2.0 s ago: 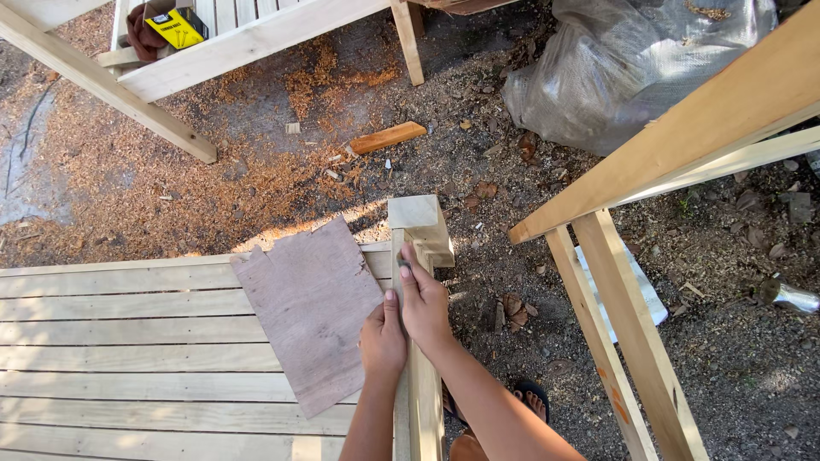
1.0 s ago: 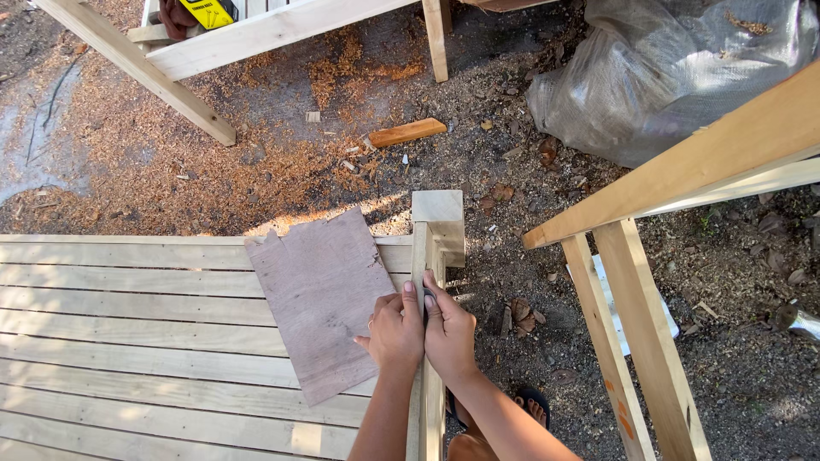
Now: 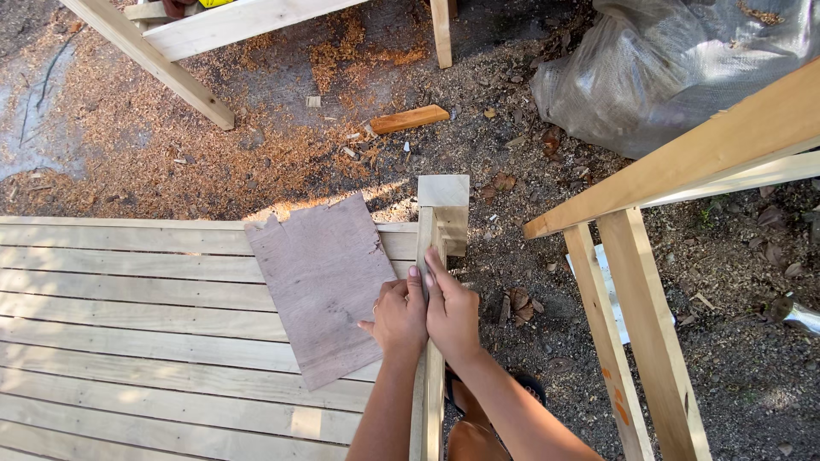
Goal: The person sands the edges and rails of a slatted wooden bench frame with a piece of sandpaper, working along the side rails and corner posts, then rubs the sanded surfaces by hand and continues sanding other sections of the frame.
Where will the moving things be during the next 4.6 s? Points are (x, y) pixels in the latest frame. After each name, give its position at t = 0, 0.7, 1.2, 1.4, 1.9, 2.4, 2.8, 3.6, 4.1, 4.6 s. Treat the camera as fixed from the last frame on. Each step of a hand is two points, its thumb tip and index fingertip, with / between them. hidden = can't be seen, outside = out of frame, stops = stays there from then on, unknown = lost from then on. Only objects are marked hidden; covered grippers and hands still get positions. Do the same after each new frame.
folded sandpaper, black with tan backing: (430, 271) (428, 274) (430, 229) (427, 269) (429, 391) (428, 359) (423, 299) (430, 262) (432, 256) (432, 253)
left hand: (414, 270)/(418, 285) (415, 272)/(419, 285) (415, 269)/(419, 284) (415, 270)/(420, 286) (394, 290)/(411, 284) (395, 332)/(407, 322) (382, 342)/(398, 333) stops
right hand: (429, 265)/(430, 238) (427, 268)/(424, 239) (431, 256)/(432, 229) (428, 260)/(429, 233) (430, 393)/(431, 363) (426, 363)/(425, 330) (423, 319)/(427, 289) (428, 262)/(429, 240) (428, 261)/(430, 240) (427, 247)/(427, 224)

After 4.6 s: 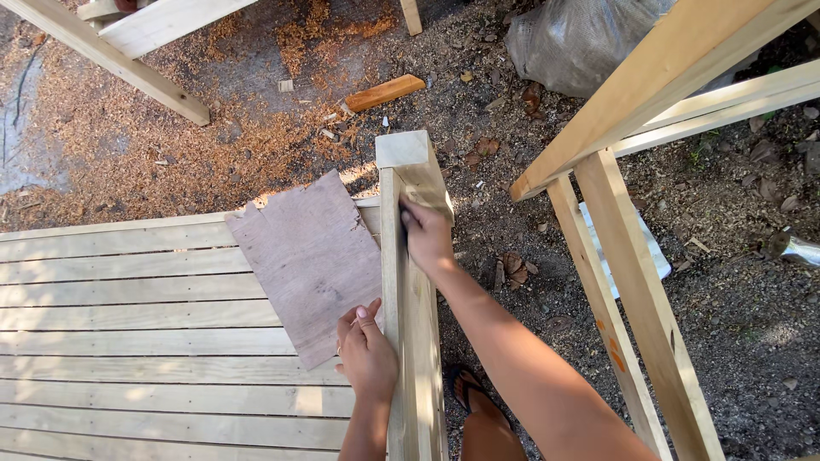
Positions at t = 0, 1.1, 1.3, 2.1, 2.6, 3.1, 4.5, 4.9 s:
folded sandpaper, black with tan backing: (405, 215) (399, 423) (326, 399) (391, 340) (353, 279) outside outside outside
left hand: (360, 312)/(379, 305) (380, 411)/(407, 400) (334, 424)/(328, 392) (408, 341)/(375, 311) (372, 274)/(333, 257) outside outside outside
right hand: (399, 208)/(397, 186) (435, 397)/(417, 387) (457, 400)/(437, 377) (372, 266)/(362, 254) (315, 215)/(299, 207) (315, 318)/(328, 307) (283, 363)/(290, 348) (278, 362)/(284, 348)

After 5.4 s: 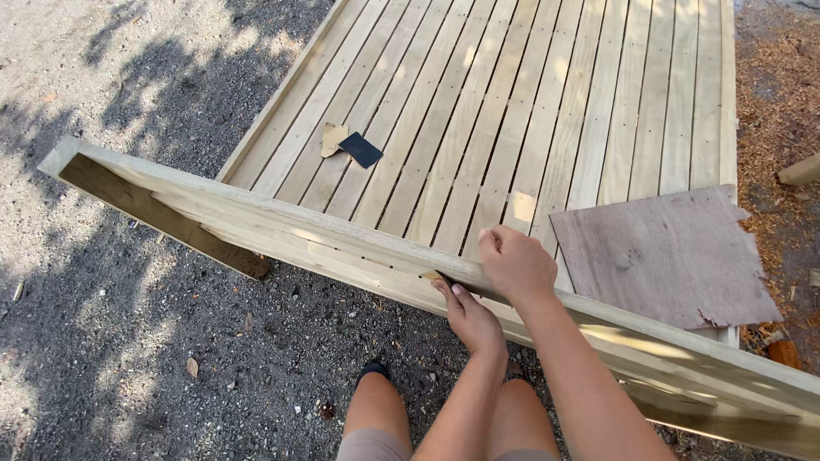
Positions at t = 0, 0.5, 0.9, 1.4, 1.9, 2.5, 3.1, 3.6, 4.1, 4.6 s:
folded sandpaper, black with tan backing: (442, 282) (406, 265) (405, 261) (421, 262) (345, 259) (493, 319) (504, 327) (554, 343) (475, 320) (558, 353)
left hand: (449, 281)/(431, 273) (430, 274)/(411, 269) (425, 270)/(408, 265) (437, 264)/(414, 256) (356, 270)/(332, 247) (506, 336)/(517, 306) (520, 345)/(527, 309) (569, 370)/(577, 337) (491, 344)/(493, 306) (535, 372)/(551, 353)
right hand: (493, 240)/(497, 247) (485, 231)/(490, 236) (487, 231)/(492, 235) (492, 230)/(494, 235) (492, 235)/(492, 235) (487, 243)/(491, 242) (489, 247)/(492, 245) (486, 247)/(490, 246) (512, 348)/(499, 326) (533, 375)/(551, 338)

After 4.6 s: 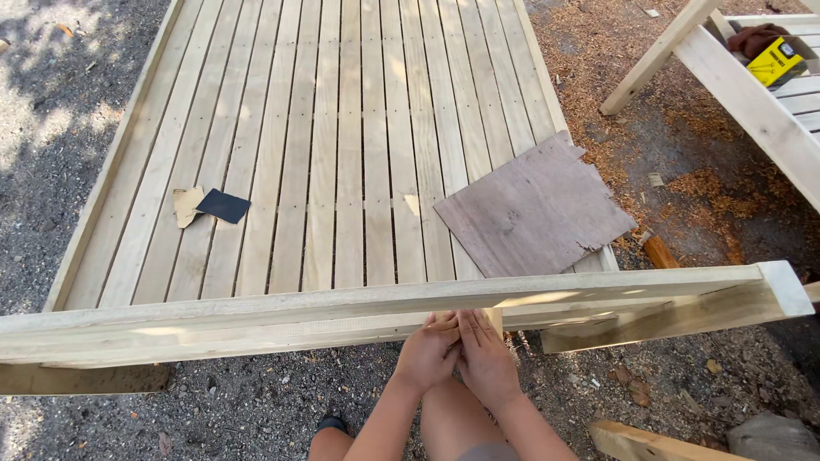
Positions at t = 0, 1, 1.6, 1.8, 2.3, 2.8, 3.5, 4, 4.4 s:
folded sandpaper, black with tan backing: (471, 320) (522, 330) (544, 302) (554, 337) (547, 337) (618, 334) (615, 338) (647, 329) (638, 328)
left hand: (458, 347)/(466, 323) (427, 316)/(422, 288) (467, 315)/(457, 291) (469, 324)/(456, 293) (468, 325)/(454, 295) (470, 323)/(459, 293) (463, 325)/(457, 293) stops
right hand: (459, 350)/(461, 309) (514, 338)/(513, 332) (532, 328)/(535, 308) (536, 337)/(539, 326) (523, 343)/(523, 339) (580, 328)/(580, 330) (581, 339)/(583, 319) (607, 328)/(608, 330) (621, 332)/(625, 333)

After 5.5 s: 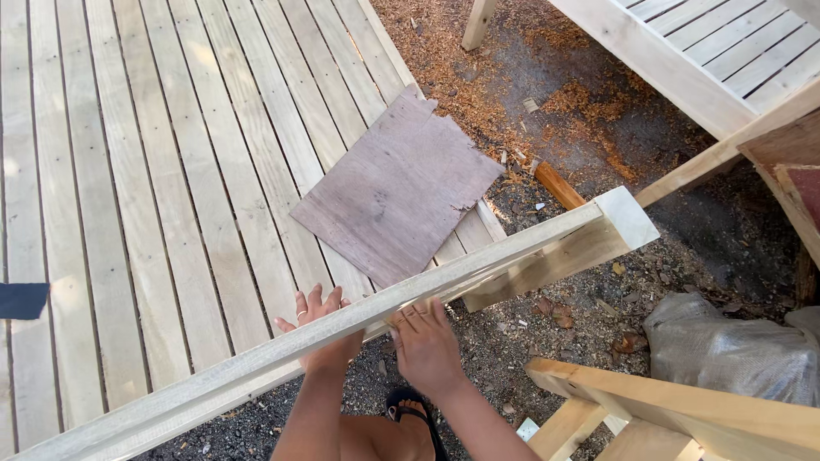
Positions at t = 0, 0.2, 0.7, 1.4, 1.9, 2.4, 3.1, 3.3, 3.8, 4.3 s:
folded sandpaper, black with tan backing: (415, 311) (511, 266) (503, 261) (430, 279) (312, 343) (119, 419) (207, 374) (210, 371) (216, 367) (52, 443)
left hand: (345, 308)/(336, 290) (348, 305)/(339, 289) (299, 339)/(282, 311) (152, 416)/(123, 398) (124, 445)/(103, 426) outside outside outside (138, 441)/(115, 454) (47, 456)/outside
right hand: (407, 322)/(408, 307) (476, 280)/(482, 271) (485, 257)/(494, 254) (412, 284)/(419, 266) (327, 353)/(305, 331) (162, 412)/(123, 403) (229, 367)/(191, 370) (229, 374)/(193, 370) (236, 368)/(198, 366) (121, 432)/(73, 446)

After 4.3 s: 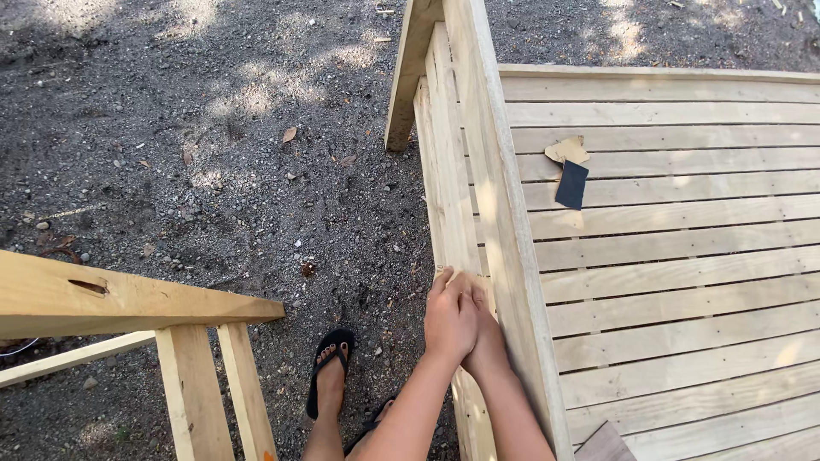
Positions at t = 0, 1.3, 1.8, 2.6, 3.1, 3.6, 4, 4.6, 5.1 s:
folded sandpaper, black with tan backing: (464, 282) (450, 300) (486, 336) (470, 281) (462, 201) (464, 212) (471, 272) (464, 242) (471, 274)
left hand: (459, 289)/(457, 266) (487, 285)/(470, 285) (444, 258)/(455, 272) (481, 274)/(457, 285) (470, 196)/(434, 188) (472, 208)/(431, 191) (481, 268)/(441, 246) (474, 240)/(437, 220) (481, 275)/(446, 254)
right hand: (453, 320)/(453, 284) (522, 219)/(521, 226) (522, 220)/(520, 227) (526, 215)/(523, 227) (526, 221)/(522, 231) (509, 169)/(521, 157) (497, 163)/(509, 177) stops

